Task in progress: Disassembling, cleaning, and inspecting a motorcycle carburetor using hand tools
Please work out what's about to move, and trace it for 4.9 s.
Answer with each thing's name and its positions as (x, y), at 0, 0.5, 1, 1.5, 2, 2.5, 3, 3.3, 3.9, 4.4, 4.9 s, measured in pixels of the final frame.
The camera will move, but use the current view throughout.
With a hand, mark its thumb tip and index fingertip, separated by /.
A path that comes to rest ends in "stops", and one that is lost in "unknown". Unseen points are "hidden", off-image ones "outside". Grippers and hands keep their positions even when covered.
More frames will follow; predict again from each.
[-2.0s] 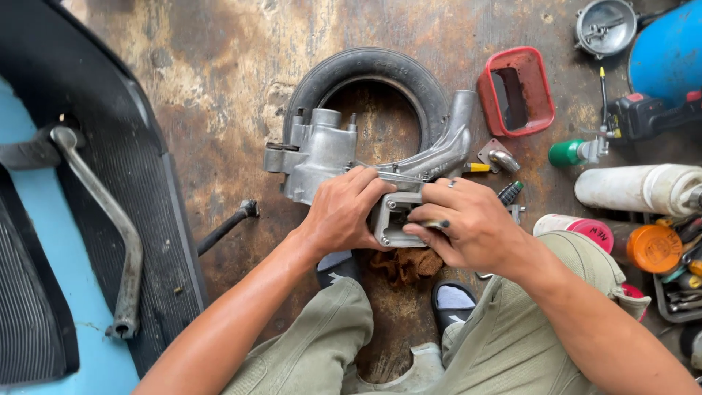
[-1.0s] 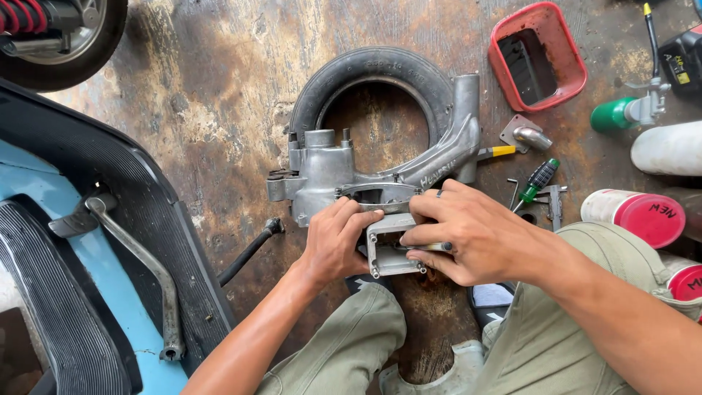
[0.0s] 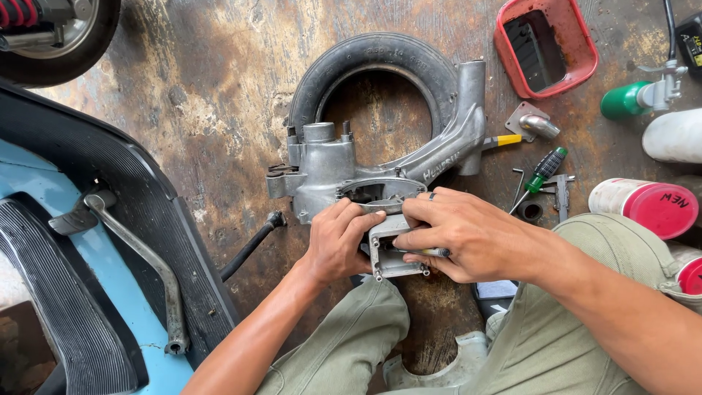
marker pen with yellow band: (426, 251) (429, 252) (428, 252) (430, 250) (430, 250) (428, 248) (431, 257) (442, 283) (432, 290) stops
right hand: (405, 257)/(412, 252) (405, 255)/(406, 249) (408, 258)/(412, 253) (408, 256)/(416, 252) (408, 256)/(414, 249) (410, 256)/(419, 253) (412, 260)/(427, 258) (427, 276)/(416, 257) (420, 281)/(413, 263) (415, 278)/(413, 262) (415, 276)/(413, 261)

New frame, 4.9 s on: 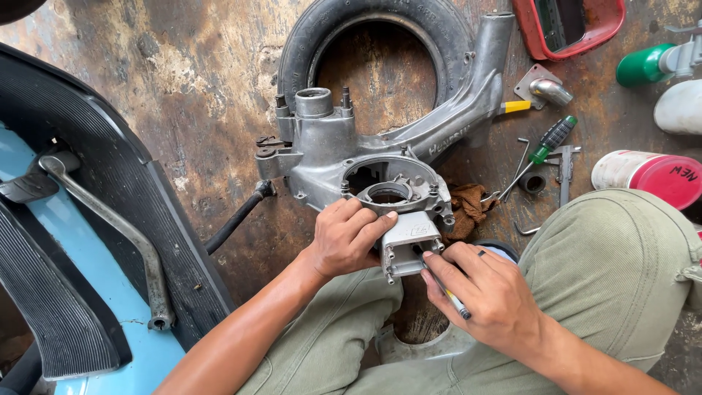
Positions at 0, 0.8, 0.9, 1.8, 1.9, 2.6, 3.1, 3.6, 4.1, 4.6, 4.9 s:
aluminum engine crankcase with intake housing: (374, 158) (374, 158) (374, 158) (373, 163) (372, 163) (363, 165) (358, 165) (353, 169) (351, 170) stops
left hand: (392, 232)/(395, 213) (392, 235)/(394, 214) (392, 234)/(394, 214) (393, 237)/(394, 216) (392, 238)/(392, 217) (387, 237)/(388, 214) (387, 234)/(384, 213) (384, 235)/(381, 212) (385, 233)/(381, 211) stops

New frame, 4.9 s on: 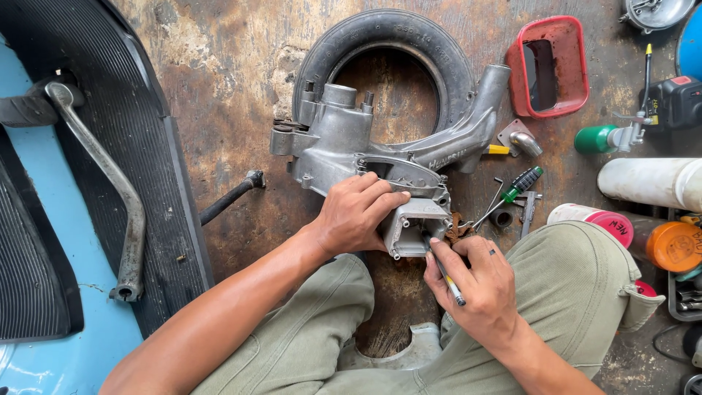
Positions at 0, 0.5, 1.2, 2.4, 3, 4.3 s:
aluminum engine crankcase with intake housing: (381, 159) (378, 161) (376, 162) (375, 163) (376, 160) (397, 159)
marker pen with yellow band: (446, 278) (448, 275) (450, 270) (451, 264) (448, 256) (445, 252)
left hand: (402, 227)/(406, 193) (402, 231)/(406, 194) (401, 233)/(405, 192) (399, 236)/(404, 191) (412, 241)/(402, 189) (411, 221)/(410, 182)
right hand: (434, 256)/(434, 240) (436, 253)/(435, 238) (435, 249)/(435, 232) (433, 244)/(433, 231) (425, 236)/(422, 224) (426, 239)/(422, 228)

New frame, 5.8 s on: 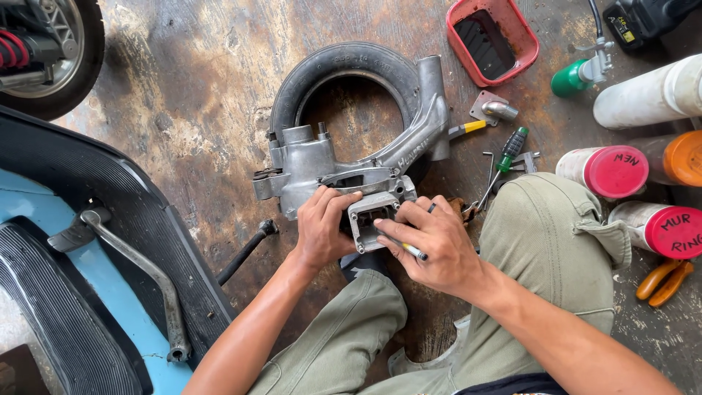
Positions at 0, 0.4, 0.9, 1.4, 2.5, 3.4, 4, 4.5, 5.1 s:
aluminum engine crankcase with intake housing: (346, 176) (345, 176) (343, 176) (350, 182) (358, 181) (362, 191) stops
marker pen with yellow band: (405, 245) (402, 250) (407, 248) (464, 221) (483, 223) (518, 281) (609, 324) (619, 246) (624, 252)
left hand: (374, 221)/(361, 190) (373, 219)/(361, 189) (372, 221)/(359, 190) (383, 235)/(358, 190) (299, 209)/(293, 170) (422, 288)/(426, 264) (477, 283)/(493, 250) (538, 191)/(554, 214) (528, 221)/(516, 207)
right hand: (380, 238)/(380, 232) (378, 239)/(376, 232) (384, 231)/(384, 224) (445, 214)/(433, 207) (468, 210)/(453, 204) (498, 265)/(482, 259) (560, 297)/(554, 298) (590, 219)/(565, 220) (583, 224)/(555, 222)

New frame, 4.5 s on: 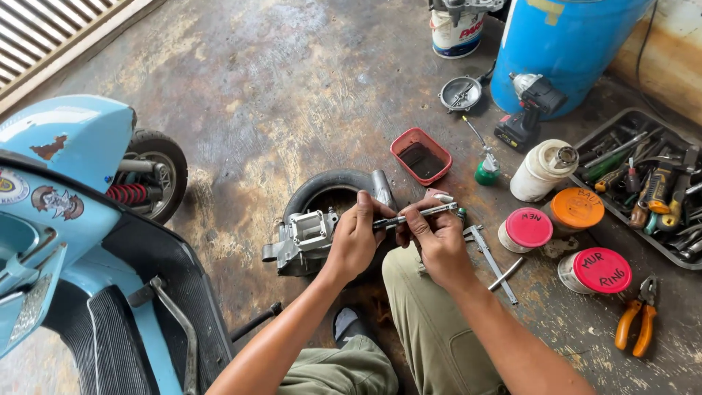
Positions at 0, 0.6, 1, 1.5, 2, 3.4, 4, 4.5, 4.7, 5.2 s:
marker pen with yellow band: (415, 215) (400, 205) (442, 166) (483, 217) hidden (489, 218) stops
flanged metal intake elbow: (440, 197) (440, 197) (440, 197) (440, 197) (439, 210) (403, 248) (403, 248) (404, 263) (408, 263) (412, 259)
black rubber coupling sleeve: hidden hidden hidden (459, 269) (459, 269) (459, 269) (455, 267) (450, 247) (439, 245) (431, 253)
left hand: (367, 193)/(400, 217) (356, 202)/(372, 212) (363, 223)/(357, 217) (431, 233)/(424, 229) (433, 248)/(427, 246) (404, 258)/(400, 243) (404, 254)/(402, 256) (406, 271)/(401, 266) (407, 271)/(407, 264) (414, 267)/(416, 253)
right hand: (410, 211)/(403, 217) (390, 204)/(385, 210) (431, 170)/(427, 169) (484, 244)/(481, 219) (449, 220)/(449, 198) (406, 254)/(403, 242) (458, 268)/(456, 252) (445, 252)/(442, 240) (436, 249)/(428, 241) (431, 268)/(422, 241)

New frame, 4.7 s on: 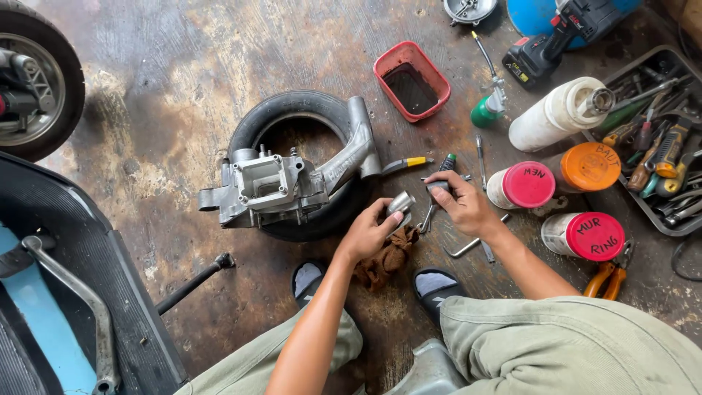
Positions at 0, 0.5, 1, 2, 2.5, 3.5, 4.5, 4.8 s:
flanged metal intake elbow: (399, 205) (412, 204) (434, 197) (429, 211) (505, 167) outside outside outside
black rubber coupling sleeve: (438, 189) (432, 200) (445, 194) (424, 213) (460, 172) outside outside (678, 211)
left hand: (400, 216)/(398, 207) (414, 216)/(415, 198) (436, 214)/(431, 190) (414, 223)/(420, 206) (456, 182)/(459, 155) outside outside (694, 232)/outside
right hand: (436, 193)/(427, 184) (433, 217)/(426, 186) (443, 216)/(444, 176) (427, 226)/(430, 198) (528, 182)/(523, 163) outside outside outside

